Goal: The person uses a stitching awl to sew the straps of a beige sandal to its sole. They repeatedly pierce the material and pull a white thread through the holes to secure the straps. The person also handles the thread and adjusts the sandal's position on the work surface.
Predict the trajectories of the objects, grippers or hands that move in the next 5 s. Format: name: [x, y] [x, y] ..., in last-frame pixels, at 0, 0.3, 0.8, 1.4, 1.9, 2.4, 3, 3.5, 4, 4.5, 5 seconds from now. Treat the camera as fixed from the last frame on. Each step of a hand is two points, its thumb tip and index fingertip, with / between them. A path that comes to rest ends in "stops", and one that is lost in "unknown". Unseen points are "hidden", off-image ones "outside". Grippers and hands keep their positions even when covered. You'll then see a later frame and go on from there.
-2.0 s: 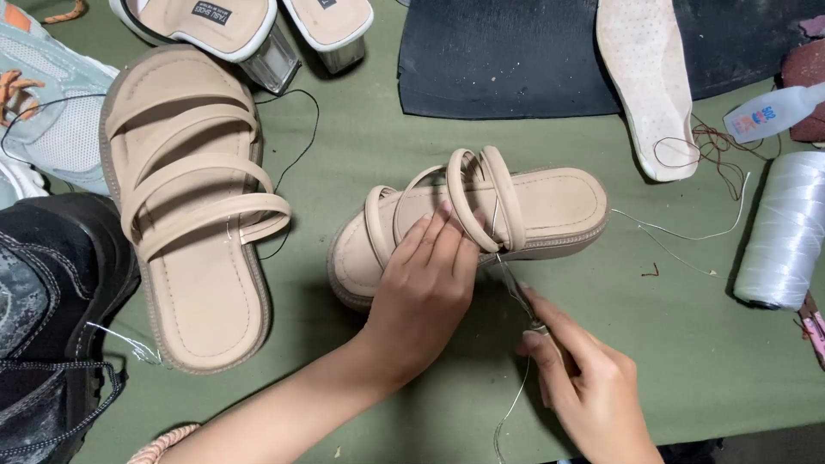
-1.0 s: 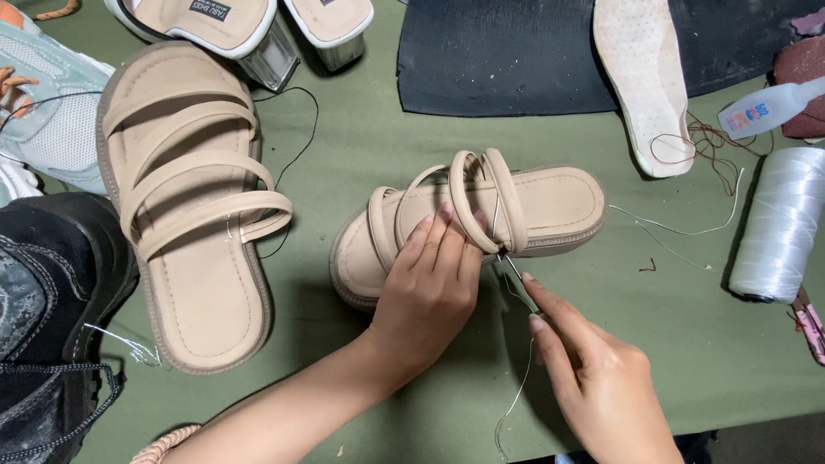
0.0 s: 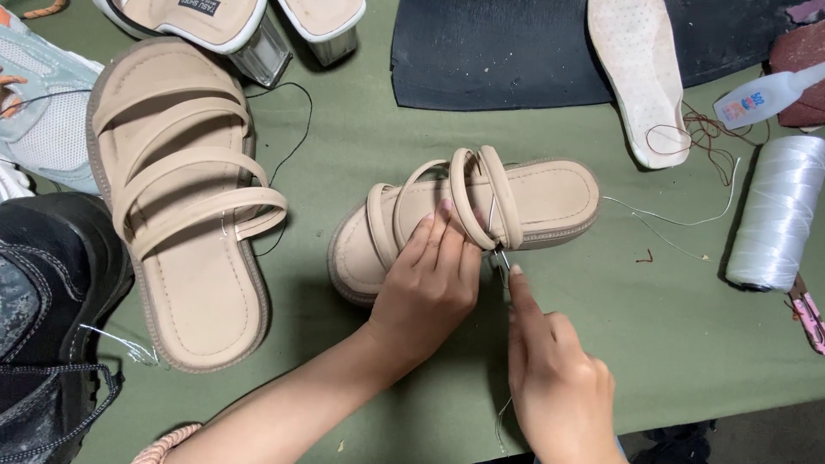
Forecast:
beige strappy sandal: [463, 224] [463, 224] [463, 225] [465, 214] [468, 212] [468, 216] [465, 210] [464, 202] [464, 199] [468, 212] [470, 204]
wooden-handled stitching awl: [518, 314] [525, 316] [515, 317] [509, 300] [531, 305] [526, 311] [512, 302] [517, 299] [516, 298] [523, 314] [506, 303]
left hand: [467, 249]/[466, 235] [466, 251]/[465, 238] [466, 254]/[466, 238] [465, 234]/[473, 216] [480, 230]/[474, 220] [474, 241]/[478, 211] [474, 239]/[480, 208] [471, 234]/[478, 196] [475, 226]/[480, 196] [480, 239]/[479, 211] [475, 232]/[480, 211]
right hand: [525, 325]/[520, 278] [529, 343]/[515, 276] [508, 319]/[510, 272] [506, 298]/[502, 264] [529, 316]/[517, 262] [520, 326]/[516, 269] [508, 311]/[513, 267] [513, 305]/[518, 266] [525, 300]/[505, 253] [516, 324]/[513, 261] [500, 305]/[510, 258]

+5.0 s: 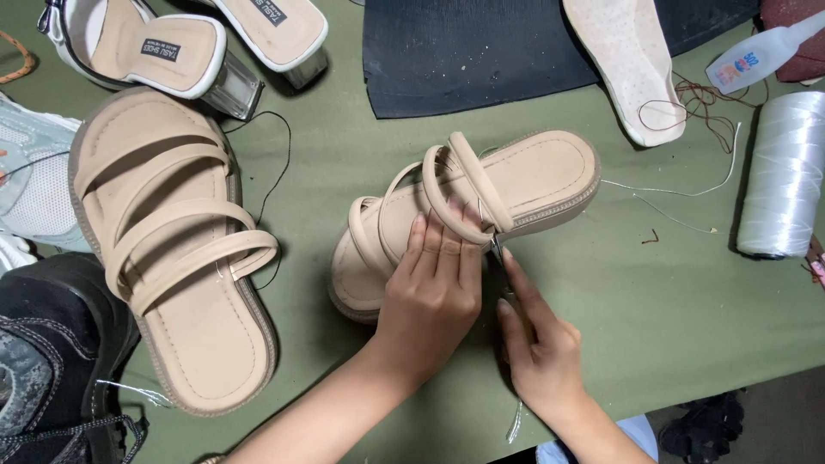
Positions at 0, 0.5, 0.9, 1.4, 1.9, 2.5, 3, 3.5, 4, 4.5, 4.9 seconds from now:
beige strappy sandal: [463, 217] [462, 212] [465, 210] [463, 200] [463, 197] [499, 264] [505, 264] [506, 264] [497, 269] [506, 271] [496, 259]
wooden-handled stitching awl: [514, 305] [524, 294] [513, 295] [517, 288] [508, 288] [573, 339] [582, 344] [586, 341] [578, 363] [552, 338] [559, 330]
left hand: [471, 245]/[474, 222] [475, 240]/[479, 212] [477, 238]/[478, 204] [469, 234]/[472, 197] [463, 232]/[468, 199] [504, 281]/[506, 266] [495, 281]/[501, 233] [490, 291]/[504, 235] [485, 295]/[494, 252] [508, 308]/[518, 277] [508, 297]/[515, 250]
right hand: [508, 308]/[513, 260] [520, 301]/[511, 249] [512, 292]/[514, 252] [523, 289]/[502, 276] [499, 293]/[516, 262] [570, 346]/[545, 286] [579, 353]/[553, 287] [592, 344]/[556, 281] [577, 374]/[561, 312] [556, 344]/[553, 304] [565, 321]/[557, 294]

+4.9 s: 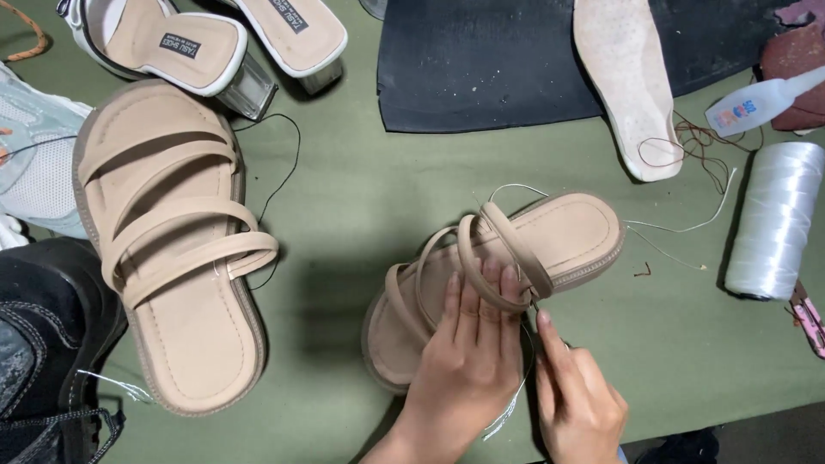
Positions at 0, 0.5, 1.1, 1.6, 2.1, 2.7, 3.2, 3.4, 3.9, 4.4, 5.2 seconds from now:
beige strappy sandal: [491, 284] [488, 279] [485, 277] [486, 281] [482, 284] [470, 271] [467, 272] [468, 270] [466, 264] [465, 261] [465, 256]
wooden-handled stitching awl: [547, 357] [550, 357] [559, 354] [548, 356] [543, 353] [542, 353] [541, 344] [540, 350] [551, 338] [538, 334] [537, 327]
left hand: [500, 322]/[511, 276] [503, 322]/[505, 274] [497, 323]/[501, 271] [500, 323]/[501, 277] [497, 322]/[503, 279] [490, 307]/[487, 267] [484, 317]/[486, 267] [487, 316]/[487, 266] [484, 307]/[488, 263] [488, 306]/[483, 257] [484, 298]/[482, 254]
right hand: [552, 348]/[548, 321] [558, 363]/[541, 323] [578, 351]/[543, 316] [546, 366]/[537, 324] [539, 355]/[535, 315] [557, 351]/[529, 327] [536, 350]/[538, 321] [550, 337]/[526, 347] [548, 342]/[547, 328] [537, 336]/[535, 321] [537, 332]/[540, 310]

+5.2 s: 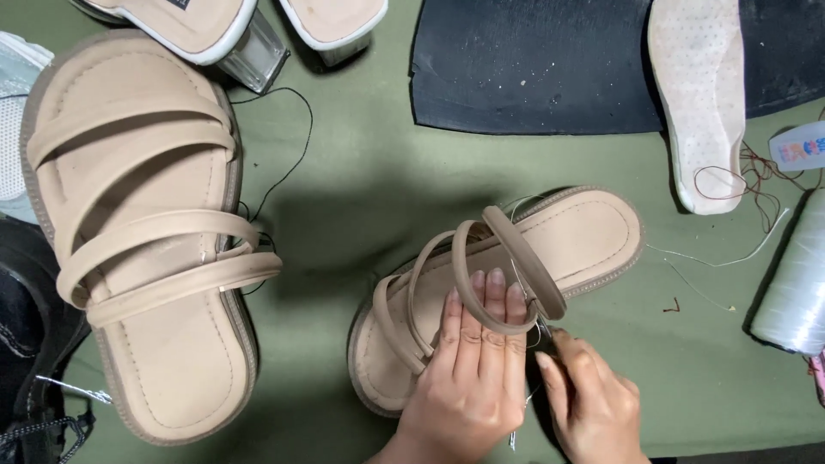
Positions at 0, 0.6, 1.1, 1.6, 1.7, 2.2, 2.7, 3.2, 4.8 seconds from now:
beige strappy sandal: [495, 291] [503, 289] [497, 292] [498, 307] [499, 309] [499, 304] [496, 301] [504, 299] [493, 288]
wooden-handled stitching awl: [549, 354] [560, 363] [562, 364] [567, 375] [566, 373] [564, 358] [557, 369] stops
left hand: [514, 346]/[515, 291] [509, 347]/[516, 292] [509, 340]/[512, 290] [506, 359]/[508, 304] [502, 359]/[508, 305] [499, 354]/[508, 300] [507, 365]/[511, 299] [499, 358]/[506, 301] [505, 343]/[509, 288]
right hand: [548, 359]/[554, 337] [562, 373]/[549, 352] [549, 366]/[553, 340] [553, 375]/[565, 354] [554, 374]/[568, 354] [549, 360]/[567, 347] [547, 375]/[546, 357] [555, 377]/[543, 356] [567, 350]/[547, 355]

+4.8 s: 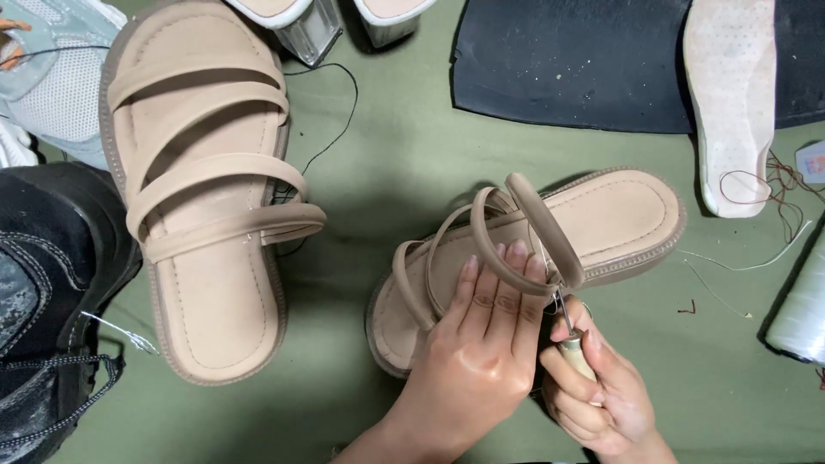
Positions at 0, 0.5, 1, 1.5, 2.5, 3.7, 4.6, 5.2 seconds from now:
beige strappy sandal: [522, 264] [519, 259] [513, 255] [527, 282] [518, 248] [528, 241] stops
wooden-handled stitching awl: [574, 352] [572, 346] [557, 324] [578, 369] [570, 340] [577, 333] [573, 329] [561, 309]
left hand: [531, 317]/[538, 265] [528, 312]/[536, 260] [517, 309]/[525, 254] [513, 306]/[527, 260] [505, 299]/[528, 223] [519, 285]/[532, 227] [523, 291]/[533, 232] [523, 291]/[542, 231]
right hand: [586, 335]/[566, 339] [581, 327]/[562, 326] [548, 316]/[549, 312] [603, 371]/[541, 328] [581, 327]/[541, 338] [581, 322]/[551, 336] [583, 319]/[544, 341] [554, 324]/[559, 303]

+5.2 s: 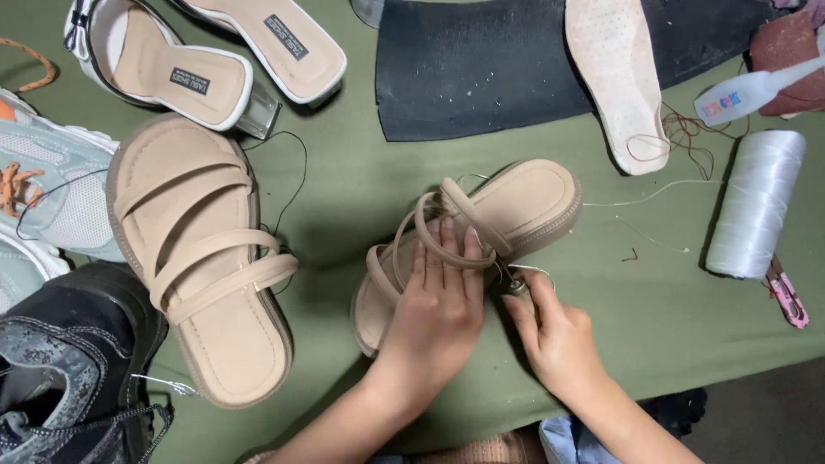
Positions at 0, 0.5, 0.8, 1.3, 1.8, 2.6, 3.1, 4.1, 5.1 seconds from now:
beige strappy sandal: [464, 249] [476, 265] [490, 282] [489, 288] [457, 273] [468, 270] stops
wooden-handled stitching awl: [518, 290] [522, 312] [527, 314] [524, 330] stops
length of white thread: [516, 267] [516, 267] [516, 267] [516, 267] [506, 227] [555, 256] [557, 253] [561, 247] [553, 255]
left hand: [467, 287]/[470, 236] [487, 331]/[480, 296] [430, 346]/[418, 348] [476, 321]/[461, 321] [485, 324]/[477, 281] [462, 302]/[478, 272] [460, 304]/[482, 273] [504, 328]/[492, 317] outside
right hand: [515, 304]/[518, 285] [518, 323]/[508, 298] [516, 325]/[511, 303] [573, 303]/[560, 279] [513, 245]/[518, 247] [576, 280]/[580, 274] unknown

